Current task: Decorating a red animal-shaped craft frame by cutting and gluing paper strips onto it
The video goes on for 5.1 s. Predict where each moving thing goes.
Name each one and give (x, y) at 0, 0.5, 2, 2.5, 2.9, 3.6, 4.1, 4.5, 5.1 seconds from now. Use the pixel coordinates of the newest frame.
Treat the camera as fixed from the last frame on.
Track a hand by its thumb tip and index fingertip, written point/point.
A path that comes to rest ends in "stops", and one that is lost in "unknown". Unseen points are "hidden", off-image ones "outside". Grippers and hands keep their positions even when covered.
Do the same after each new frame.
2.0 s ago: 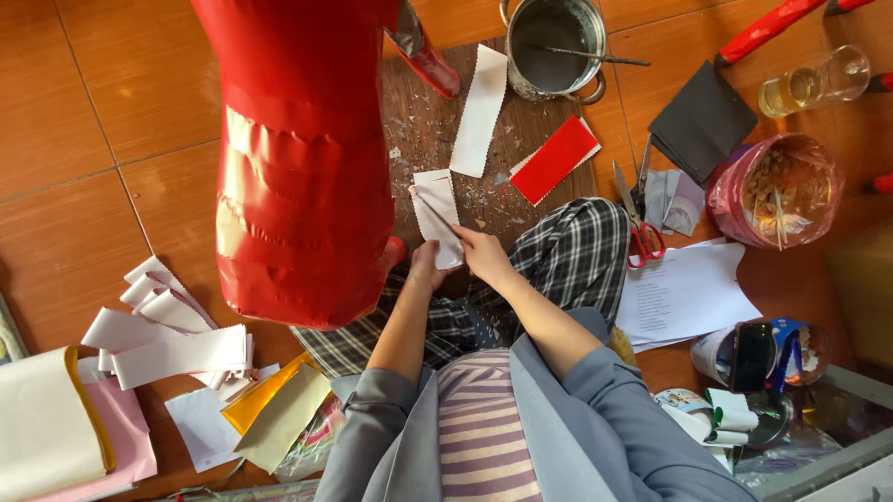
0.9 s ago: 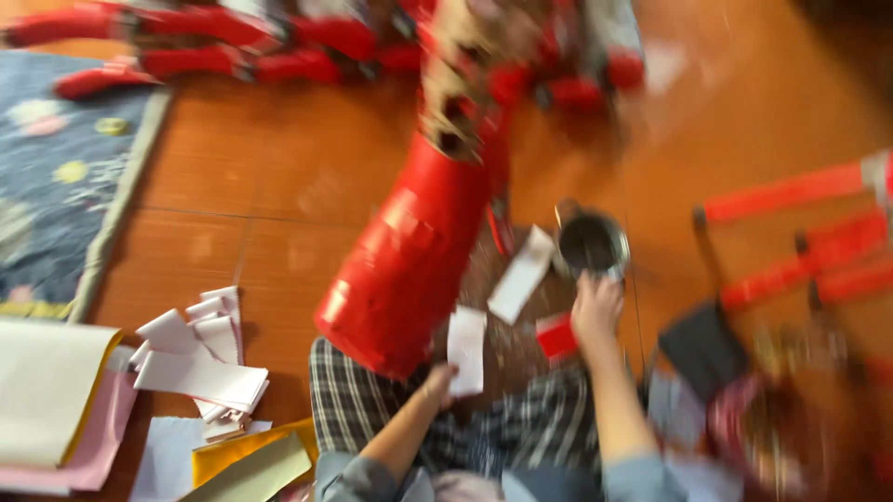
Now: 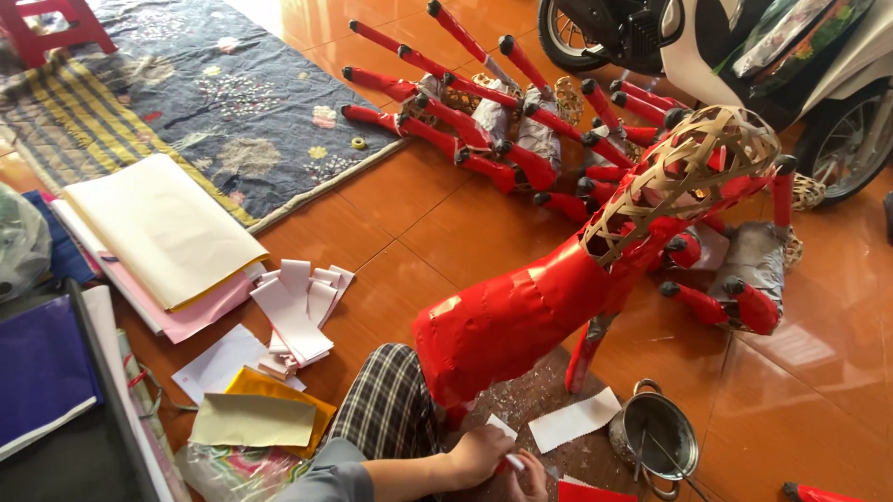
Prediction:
red paper strip with white back: (505, 439) (556, 434) (590, 340) (607, 266) (608, 267) (604, 268) (596, 267) (590, 260) hidden
left hand: (504, 457)/(512, 452) (540, 436)/(546, 432) (551, 316)/(556, 314) (597, 205)/(603, 222) (618, 212)/(616, 221) (627, 218)/(633, 213) (603, 206)/(612, 202) (532, 212)/(535, 206) (476, 471)/(480, 477)
right hand: (509, 463)/(515, 453) (558, 439)/(568, 430) (627, 348)/(621, 337) (641, 282)/(652, 290) (624, 280)/(673, 262) (653, 268)/(693, 240) (631, 294)/(648, 267) (620, 389)/(632, 375) (522, 459)/(537, 468)

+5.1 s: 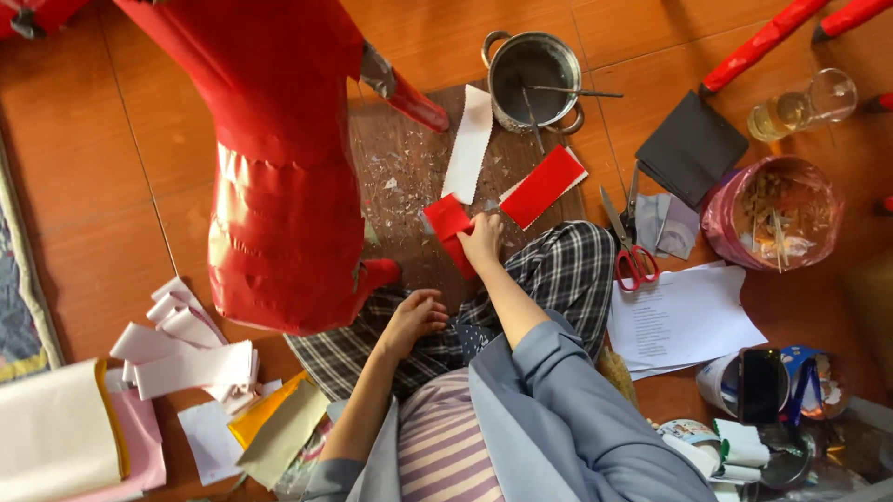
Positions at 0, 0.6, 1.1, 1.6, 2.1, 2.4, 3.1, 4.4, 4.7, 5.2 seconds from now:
thin glue stick: (533, 120) (533, 120) (512, 123) (493, 183) (418, 248) (450, 291) (428, 249) (529, 145) stops
red paper strip with white back: (453, 230) (438, 271) (440, 265) (434, 252) (439, 250) (440, 248) (443, 255) (442, 237) (429, 251) (184, 114)
left hand: (431, 298)/(440, 293) (442, 274)/(429, 260) (440, 271)/(434, 258) (432, 262)/(429, 253) (441, 265)/(438, 259) (437, 262)/(440, 261) (437, 268)/(439, 270) (436, 252)/(444, 251) (433, 268)/(416, 239) (100, 129)/(89, 106)
right hand: (457, 233)/(473, 225) (464, 221)/(463, 219) (525, 165)/(528, 151) (519, 198)/(506, 193) (459, 271)/(448, 256) (494, 314)/(486, 304) (463, 281)/(447, 263) (465, 256)/(451, 242) (440, 245)/(427, 240) (316, 11)/(318, 4)

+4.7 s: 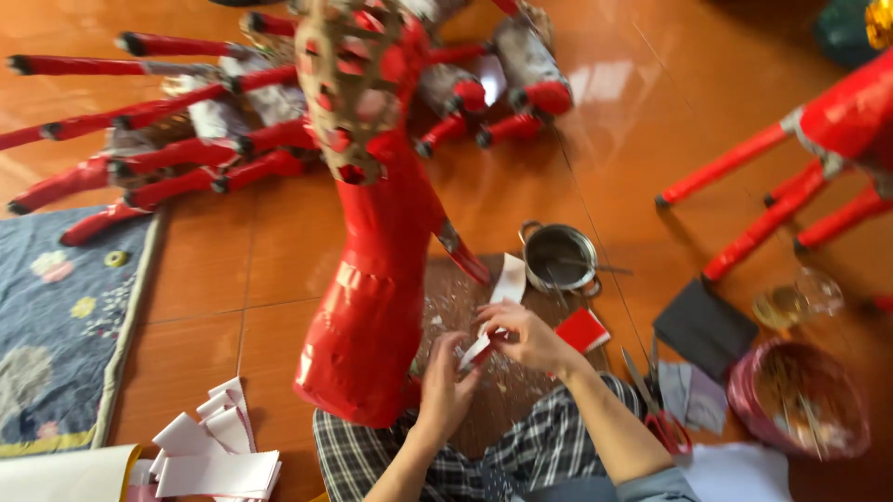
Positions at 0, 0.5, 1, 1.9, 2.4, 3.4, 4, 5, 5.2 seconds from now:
red paper strip with white back: (479, 347) (386, 217) (382, 164) (382, 178) (371, 168) hidden hidden hidden hidden
left hand: (478, 367)/(469, 339) (327, 224)/(329, 212) (323, 136)/(337, 133) (351, 132)/(348, 126) (315, 145)/(342, 133) (486, 398)/(493, 394) (457, 405)/(463, 403) stops
right hand: (487, 347)/(477, 340) (449, 186)/(452, 183) (436, 138)/(425, 147) (423, 148)/(423, 143) (418, 137)/(423, 126) (472, 382)/(470, 380) (540, 357)/(545, 357) (535, 345)/(549, 354) (541, 348)/(546, 347)

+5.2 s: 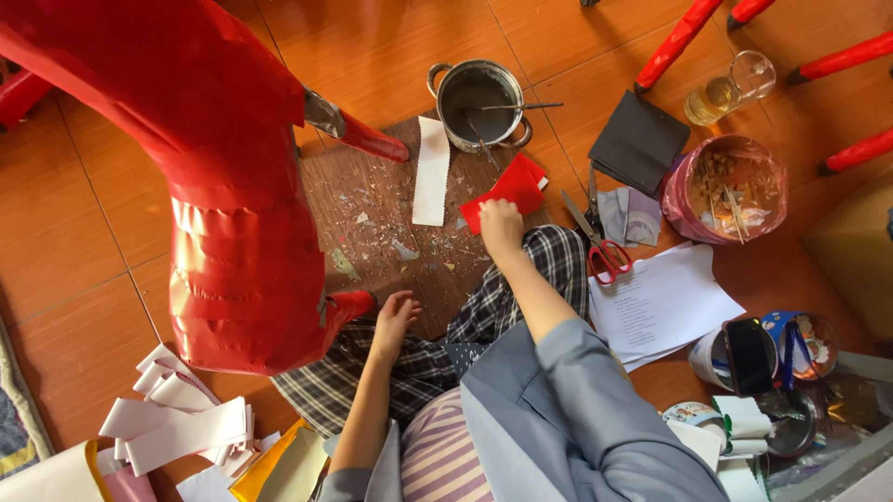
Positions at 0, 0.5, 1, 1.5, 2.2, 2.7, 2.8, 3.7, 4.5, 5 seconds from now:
thin glue stick: (481, 142) (475, 132) (465, 150) (446, 240) (430, 304) (426, 280) (410, 265) (411, 252) (490, 144) (490, 144)
red paper strip with white back: (502, 199) (415, 278) (390, 255) (367, 262) (366, 270) (356, 270) (361, 270) (367, 271) (384, 279) (342, 409)
left hand: (410, 299)/(411, 291) (426, 291)/(427, 291) (426, 285)/(412, 275) (416, 278)/(409, 269) (409, 282)/(413, 283) (404, 282)/(404, 285) (405, 285)/(406, 286) (406, 286)/(408, 286) (401, 229)/(413, 219) (385, 236)/(383, 232)
right hand: (479, 215)/(485, 213) (459, 184)/(464, 174) (476, 187)/(478, 172) (457, 247)/(450, 240) (472, 322)/(464, 315) (474, 312)/(452, 289) (455, 297)/(432, 277) (449, 273)/(438, 264) (440, 246)/(442, 250) (418, 259)/(399, 223)

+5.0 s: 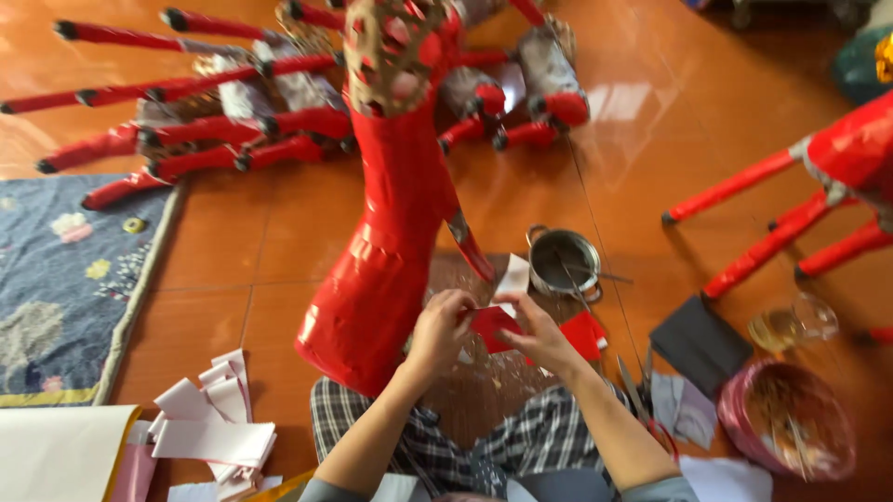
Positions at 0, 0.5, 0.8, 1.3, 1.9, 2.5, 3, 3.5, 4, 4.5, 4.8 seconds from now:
thin glue stick: (572, 280) (572, 280) (572, 280) (572, 280) (572, 280) (572, 280) (572, 280) (572, 280) (572, 280) (556, 267) (535, 290)
red paper strip with white back: (488, 323) (392, 140) (402, 115) (397, 121) (393, 120) (390, 110) hidden hidden hidden hidden hidden
long red paper strip with white back and serrated edge: (512, 282) (512, 282) (512, 282) (512, 282) (512, 282) (512, 282) (512, 282) (504, 299) (454, 369) stops
left hand: (474, 313)/(474, 309) (322, 134)/(330, 132) (342, 93)/(354, 99) (353, 92)/(361, 103) (365, 88)/(362, 96) (334, 104)/(376, 105) (273, 208)/(313, 191) (449, 418)/(458, 420) (457, 389)/(456, 390) (456, 403)/(451, 382) (449, 388)/(445, 389)
right hand: (494, 337)/(492, 304) (450, 133)/(449, 124) (446, 108)/(444, 111) (427, 114)/(435, 121) (424, 119)/(438, 119) (436, 85)/(467, 57) (520, 275)/(513, 283) (488, 335)/(490, 327) (488, 385)/(488, 393) (560, 315)/(558, 297) (532, 321)/(535, 309)

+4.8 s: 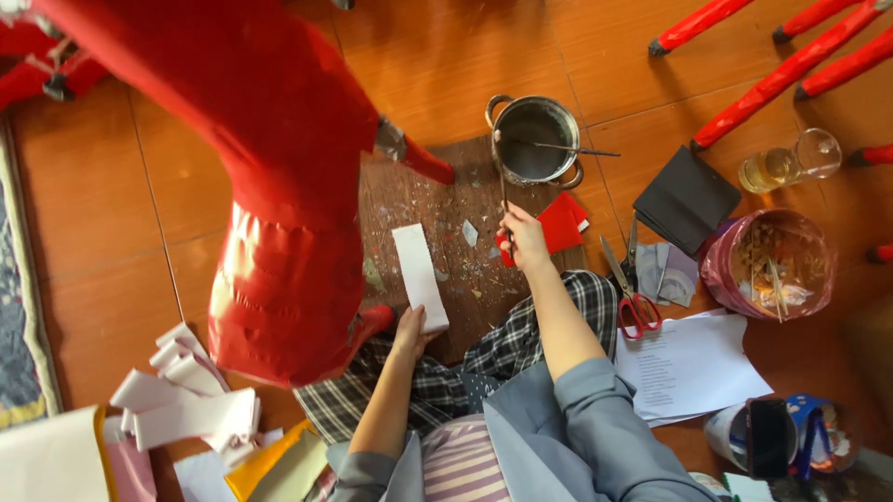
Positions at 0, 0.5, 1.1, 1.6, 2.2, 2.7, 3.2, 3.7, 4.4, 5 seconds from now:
thin glue stick: (502, 188) (419, 272) (444, 345) (424, 271) (427, 256) (441, 265) (537, 174) hidden hidden hidden
long red paper strip with white back and serrated edge: (420, 278) (412, 281) (416, 273) (414, 281) (414, 282) (418, 283) (417, 293) hidden outside outside
left hand: (425, 301)/(421, 299) (431, 298)/(430, 298) (435, 303)/(432, 302) (432, 302)/(431, 304) (428, 338)/(428, 314) (429, 327)/(427, 319) (420, 282)/(424, 271) (26, 164)/(19, 161) outside outside
right hand: (503, 217)/(504, 201) (464, 295)/(448, 281) (488, 368)/(476, 356) (459, 300)/(450, 284) (454, 280)/(443, 267) (470, 289)/(456, 275) (538, 205)/(540, 173) (388, 158)/(403, 131) outside outside

